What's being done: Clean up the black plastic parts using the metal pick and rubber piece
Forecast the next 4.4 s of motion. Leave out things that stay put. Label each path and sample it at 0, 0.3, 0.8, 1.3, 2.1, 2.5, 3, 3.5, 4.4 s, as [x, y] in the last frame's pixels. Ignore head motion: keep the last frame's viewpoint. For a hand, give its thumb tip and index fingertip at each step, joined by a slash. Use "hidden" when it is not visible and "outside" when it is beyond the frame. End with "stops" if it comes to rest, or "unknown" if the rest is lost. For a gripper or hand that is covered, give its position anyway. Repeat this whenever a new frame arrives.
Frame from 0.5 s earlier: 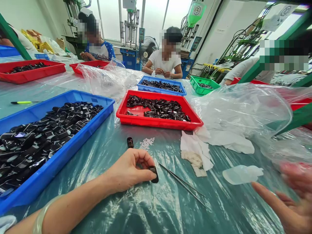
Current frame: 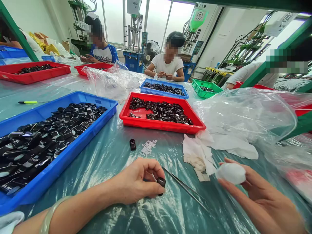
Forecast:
small black plastic part: [161, 184] [160, 185] [162, 185] [163, 188] [163, 189] [164, 191] [163, 193] [163, 194] [165, 195]
translucent squeeze bottle: [231, 174] [186, 170] [178, 169] [178, 172] [178, 174] [179, 176] [179, 178] [179, 177] [178, 175]
left hand: [168, 191]/[163, 182] [171, 191]/[164, 181] [172, 198]/[165, 189] [173, 199]/[169, 196] [173, 199]/[170, 194] [173, 201]/[170, 197] [170, 205]/[170, 200] [175, 205]/[171, 203] [176, 207]/[170, 203]
right hand: [221, 177]/[221, 163] [193, 171]/[181, 158] [191, 170]/[175, 161] [191, 174]/[174, 167] [192, 173]/[176, 169] [193, 178]/[176, 173] [196, 191]/[175, 176] [196, 194]/[174, 178] [191, 177]/[174, 170]

